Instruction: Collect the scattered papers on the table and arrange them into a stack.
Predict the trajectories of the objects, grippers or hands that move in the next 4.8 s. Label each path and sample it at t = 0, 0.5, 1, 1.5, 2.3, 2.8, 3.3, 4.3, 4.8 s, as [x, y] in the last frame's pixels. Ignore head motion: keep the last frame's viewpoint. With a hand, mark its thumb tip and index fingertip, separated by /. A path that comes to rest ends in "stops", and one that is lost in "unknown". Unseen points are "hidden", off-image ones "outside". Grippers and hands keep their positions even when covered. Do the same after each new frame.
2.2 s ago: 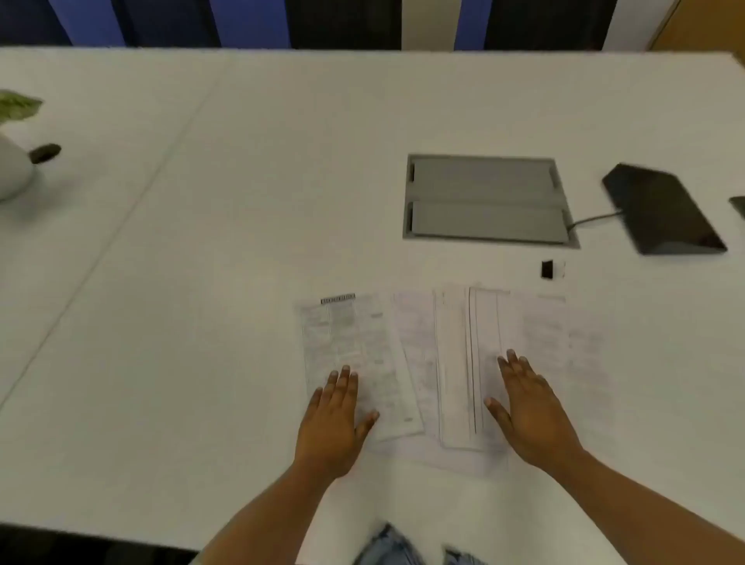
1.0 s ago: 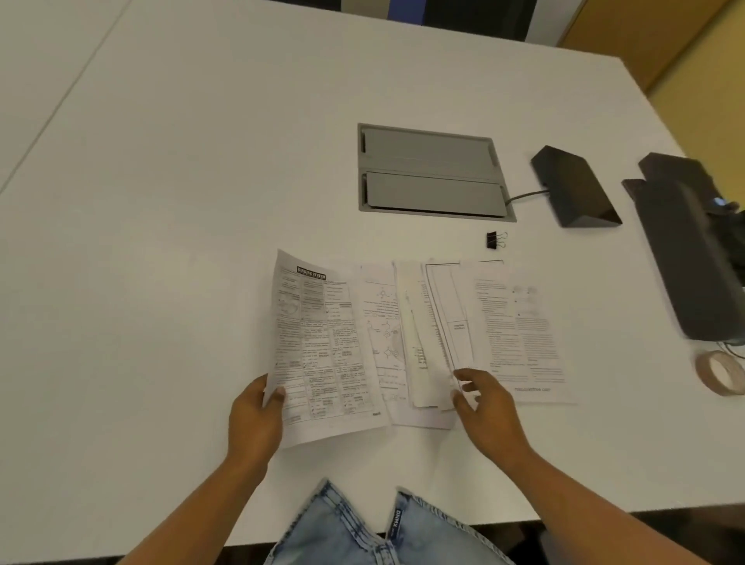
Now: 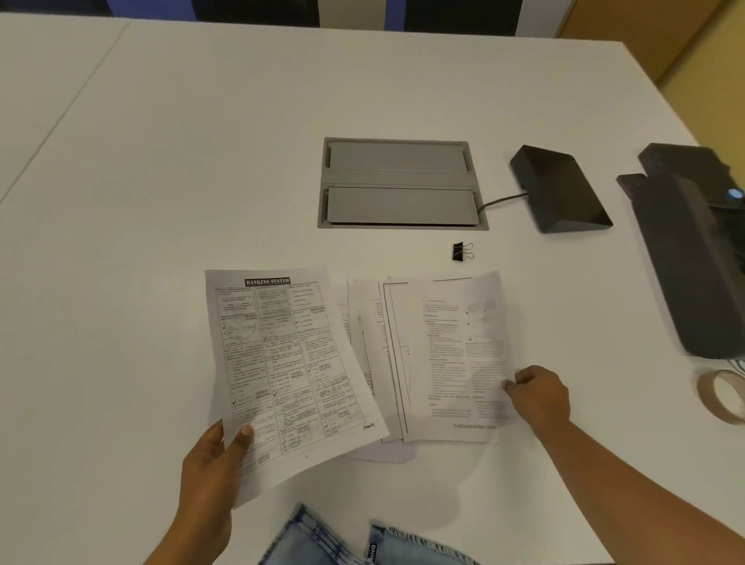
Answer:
stack of printed papers: [454, 359] [440, 362] [442, 368] [425, 370] [427, 361] [450, 351] [452, 336] [372, 369] [428, 357]
sheet with black heading and tables: [289, 375] [278, 375] [288, 368] [292, 365] [292, 365] [286, 356] [302, 349] hidden hidden
two-column text sheets: hidden hidden hidden hidden hidden hidden [216, 341] [216, 341] [257, 344]
left hand: [251, 427]/[252, 409] [238, 422]/[238, 405] [244, 415]/[246, 398] [253, 410]/[255, 393] [251, 410]/[254, 395] [244, 405]/[247, 391] [266, 393]/[267, 376] [302, 359]/[320, 359] [291, 377]/[252, 368]
right hand: [503, 383]/[514, 385] [489, 376]/[492, 372] [494, 375]/[495, 375] [455, 372]/[489, 368] [462, 368]/[480, 364] [498, 364]/[492, 366] [493, 355]/[488, 344] [411, 374]/[402, 363] [451, 375]/[441, 370]

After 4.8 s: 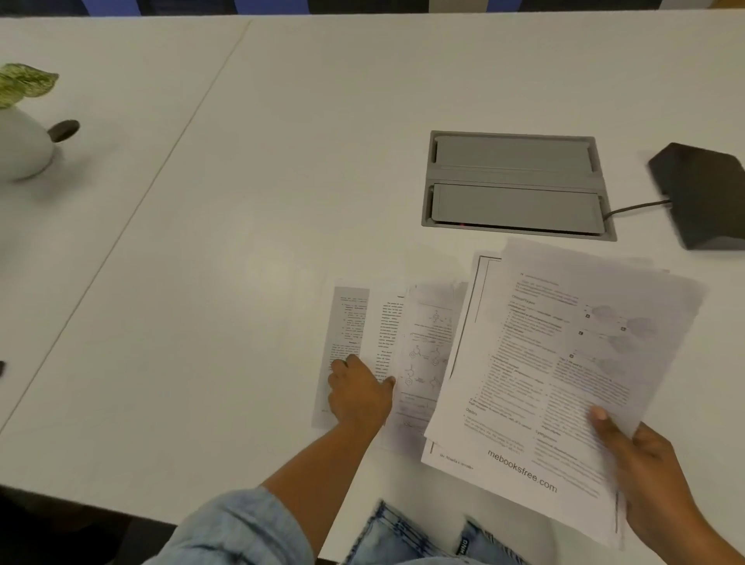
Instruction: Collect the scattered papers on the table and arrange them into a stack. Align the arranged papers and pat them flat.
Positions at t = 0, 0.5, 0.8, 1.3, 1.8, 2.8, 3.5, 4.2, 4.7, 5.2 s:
stack of printed papers: [559, 384] [549, 391] [544, 393] [544, 400] [537, 395] [514, 369] [483, 357] [486, 325] [495, 336] [499, 332]
two-column text sheets: [375, 344] [377, 349] [372, 343] [384, 352] [378, 357] [342, 320] hidden hidden hidden hidden
left hand: [393, 377]/[355, 362] [364, 379]/[366, 377] [400, 360]/[371, 353] [361, 343]/[352, 346] [349, 354]/[343, 348] [276, 323]/[284, 314] [419, 337]/[413, 315] [459, 306]/[448, 284] [454, 323]/[449, 301] [457, 340]/[455, 321]
right hand: [594, 412]/[577, 402] [598, 431]/[567, 410] [583, 412]/[572, 406] [583, 426]/[569, 416] [579, 423]/[560, 409] [543, 385]/[533, 377] [589, 340]/[537, 354] [511, 336]/[522, 300] [518, 372]/[529, 341] [557, 344]/[540, 329]

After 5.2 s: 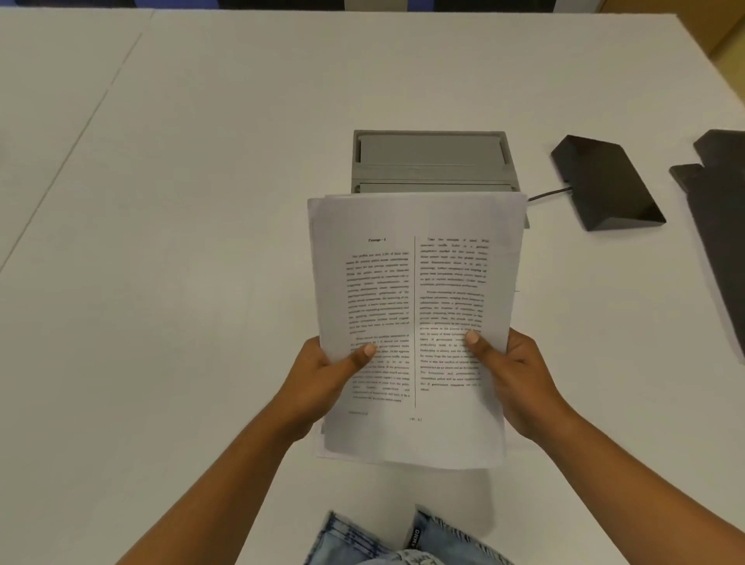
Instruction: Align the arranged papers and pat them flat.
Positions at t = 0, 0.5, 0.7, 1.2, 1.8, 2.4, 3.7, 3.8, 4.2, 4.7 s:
stack of printed papers: [416, 330] [367, 348] [333, 350] [311, 357] [301, 369] [291, 368] [361, 364] [362, 370] [325, 376] [303, 396]
printed question sheets: [499, 326] [499, 326] [485, 358] [475, 358] [455, 370] [480, 363] hidden hidden hidden hidden
left hand: [374, 343]/[374, 324] [320, 355]/[327, 347] [291, 360]/[297, 349] [278, 369]/[280, 356] [266, 378]/[268, 362] [259, 375]/[259, 363] [303, 355]/[313, 350] [316, 362]/[317, 354] [277, 370]/[279, 358] [259, 391]/[258, 381]
right hand: [469, 335]/[454, 321] [491, 360]/[499, 353] [505, 397]/[551, 396] [514, 394]/[521, 400] [502, 399]/[512, 404] [523, 395]/[523, 390] [425, 422]/[431, 372] [423, 411]/[428, 373] [485, 374]/[504, 374] [475, 393]/[495, 387]

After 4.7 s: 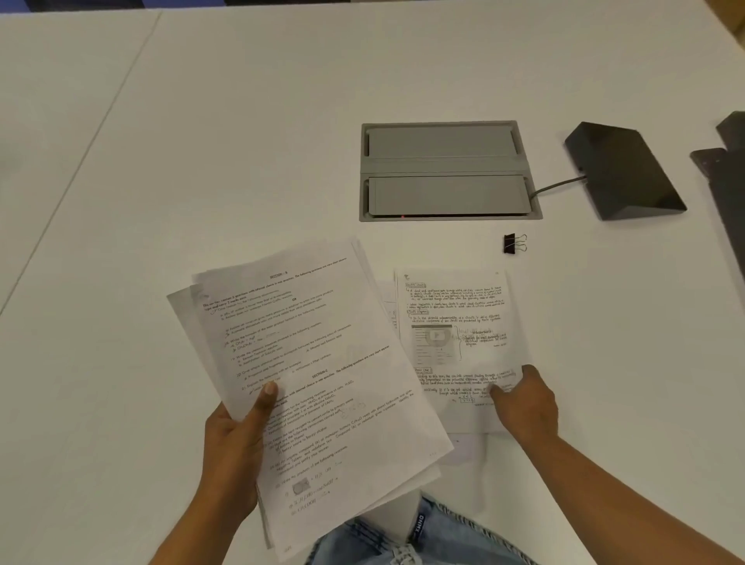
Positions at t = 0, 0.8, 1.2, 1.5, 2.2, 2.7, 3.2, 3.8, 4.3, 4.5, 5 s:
stack of printed papers: [317, 390] [298, 373] [274, 368] [305, 376] [396, 413] [409, 375] [421, 302] [423, 309] [411, 314] [404, 316] [497, 364]
handwritten note sheets: [460, 350] [496, 336] [529, 282] [447, 282] [382, 362] hidden hidden hidden hidden hidden hidden
left hand: [274, 385]/[272, 376] [266, 370]/[262, 359] [245, 362]/[242, 353] [283, 362]/[289, 355] [337, 360]/[349, 353] [355, 359]/[358, 340] [383, 301]/[375, 281] [381, 307]/[373, 287] [368, 325]/[365, 303] [368, 333]/[369, 306] [361, 405]/[313, 389]
right hand: [488, 386]/[508, 380] [528, 391]/[533, 386] [551, 381]/[554, 366] [514, 386]/[510, 365] [450, 409]/[436, 389] [451, 389]/[446, 351] [449, 315]/[451, 281] [443, 324]/[448, 287] [438, 342]/[440, 311] [457, 346]/[448, 332] [529, 395]/[526, 389]

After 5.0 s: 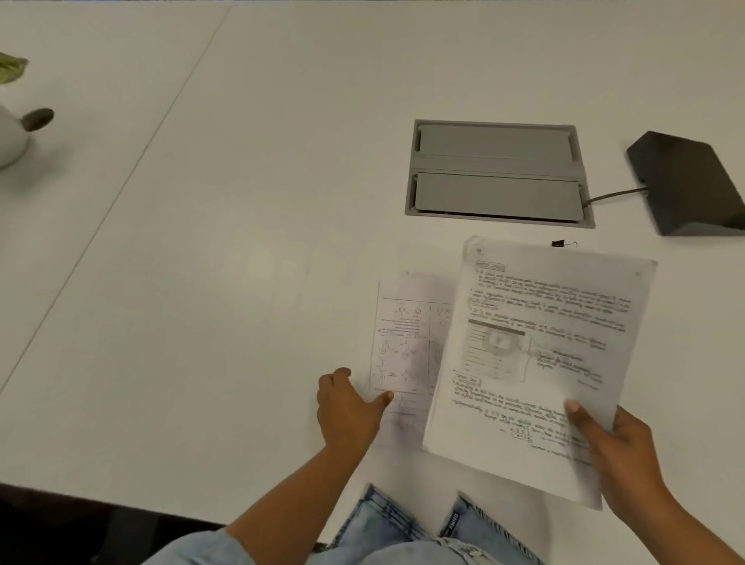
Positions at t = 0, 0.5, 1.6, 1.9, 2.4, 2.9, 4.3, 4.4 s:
stack of printed papers: [538, 367] [553, 375] [565, 374] [568, 375] [578, 376] [575, 373] [586, 376] [578, 369]
chemistry diagram sheets: [410, 355] [419, 359] [403, 359] [404, 358] [424, 369] [418, 371] [402, 308] [437, 320]
left hand: [393, 391]/[348, 371] [397, 405]/[375, 388] [391, 401]/[341, 377] [389, 399]/[336, 374] [389, 398]/[365, 373] [392, 399]/[344, 369] [343, 347]/[350, 342] [371, 350]/[379, 345]
right hand: [570, 401]/[567, 396] [586, 412]/[583, 405] [589, 414]/[590, 410] [592, 415]/[593, 409] [600, 416]/[606, 405] [598, 412]/[600, 401] [608, 410]/[612, 399] [586, 402]/[587, 390]

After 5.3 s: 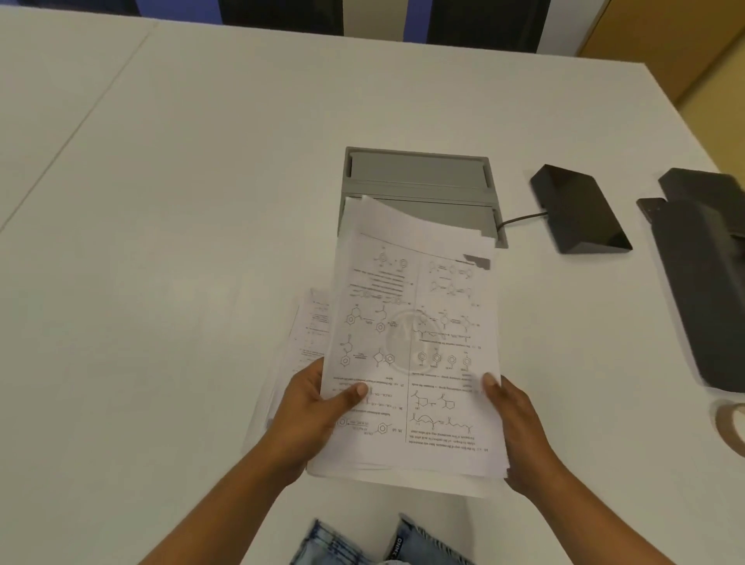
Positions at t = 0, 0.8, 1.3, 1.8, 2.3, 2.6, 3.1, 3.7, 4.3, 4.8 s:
stack of printed papers: [413, 350] [454, 377] [457, 387] [484, 392] [491, 396] [423, 376] [405, 377] [412, 313] [411, 309] [412, 317]
math problem sheets: [303, 344] [303, 344] [300, 375] [285, 346] [383, 329] hidden hidden hidden hidden hidden
left hand: [364, 384]/[363, 362] [316, 405]/[273, 398] [305, 411]/[282, 405] [254, 392]/[257, 384] [299, 373]/[311, 371] [348, 390]/[360, 395] [359, 363]/[362, 343] [376, 324]/[372, 292] [347, 260]/[380, 267] [364, 313]/[371, 294]
right hand: [488, 369]/[456, 366] [495, 407]/[488, 389] [501, 417]/[493, 397] [528, 426]/[520, 404] [495, 407]/[494, 395] [467, 399]/[462, 380] [475, 366]/[442, 368] [435, 336]/[445, 301] [433, 322]/[445, 284] [435, 327]/[438, 302]

